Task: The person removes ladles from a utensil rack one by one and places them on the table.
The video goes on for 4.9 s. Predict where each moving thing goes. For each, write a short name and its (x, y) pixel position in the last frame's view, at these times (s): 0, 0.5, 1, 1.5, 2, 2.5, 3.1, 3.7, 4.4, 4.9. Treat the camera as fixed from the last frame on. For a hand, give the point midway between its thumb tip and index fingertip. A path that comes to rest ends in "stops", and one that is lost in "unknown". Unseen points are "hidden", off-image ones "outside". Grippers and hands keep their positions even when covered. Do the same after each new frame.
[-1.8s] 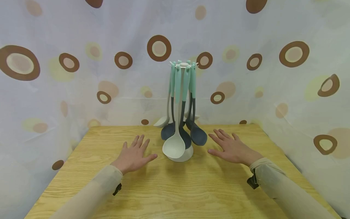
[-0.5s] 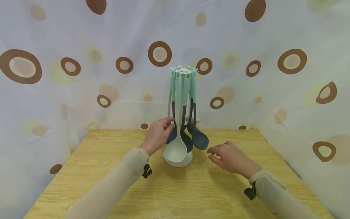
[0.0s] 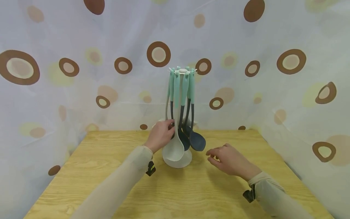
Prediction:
right hand: (210, 156) (209, 156) (207, 155) (208, 155) (210, 154) (205, 134) (201, 131) (198, 132) (193, 131) (196, 130)

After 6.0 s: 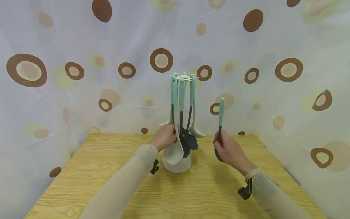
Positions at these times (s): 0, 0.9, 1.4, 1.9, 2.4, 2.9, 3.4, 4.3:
dark ladle with mint handle: (220, 129) (231, 145) (239, 153) (241, 163) (243, 165) (242, 166) (248, 164) (256, 164)
right hand: (217, 138) (229, 148) (237, 155) (239, 160) (240, 159) (241, 165) (246, 160) (253, 160)

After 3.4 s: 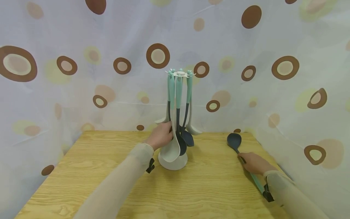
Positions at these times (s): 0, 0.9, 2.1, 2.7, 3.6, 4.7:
dark ladle with mint handle: (243, 161) (251, 162) hidden (251, 161) stops
right hand: (241, 157) (248, 157) (236, 152) (204, 143) (183, 130) (183, 129)

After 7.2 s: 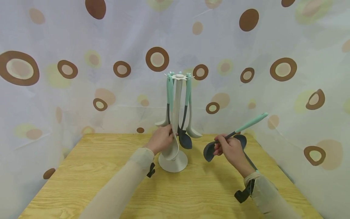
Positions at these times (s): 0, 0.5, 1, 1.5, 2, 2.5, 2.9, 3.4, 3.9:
dark ladle with mint handle: (231, 135) (230, 149) (230, 155) (230, 155) (233, 161) (232, 163) (233, 163) (224, 140) (224, 140)
right hand: (218, 137) (222, 147) (226, 153) (230, 153) (231, 155) (229, 157) (229, 157) (225, 156) (200, 140)

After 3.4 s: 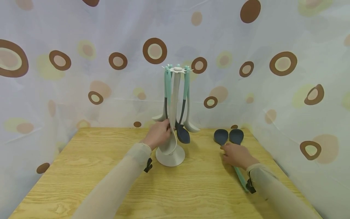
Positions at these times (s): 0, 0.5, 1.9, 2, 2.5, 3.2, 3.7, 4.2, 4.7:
dark ladle with mint handle: (183, 108) (183, 108) (184, 107) (186, 107) (200, 111) (213, 135) (210, 149) (210, 151) (209, 151)
right hand: (223, 151) (198, 135) (184, 119) (185, 119) (195, 124) (211, 142) (213, 150) (210, 148) (210, 147)

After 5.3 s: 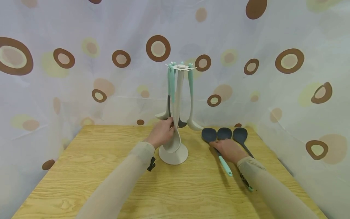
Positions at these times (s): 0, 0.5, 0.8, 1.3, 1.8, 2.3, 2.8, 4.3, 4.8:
dark ladle with mint handle: (217, 151) (215, 158) stops
white ladle with mint handle: (172, 111) (172, 111) (172, 111) (172, 111) (172, 111) (174, 112) (177, 113) (195, 116) (198, 132)
right hand: (216, 145) (215, 149) (215, 149) (211, 145) (195, 135) (181, 128) (180, 127) (192, 128) (198, 137)

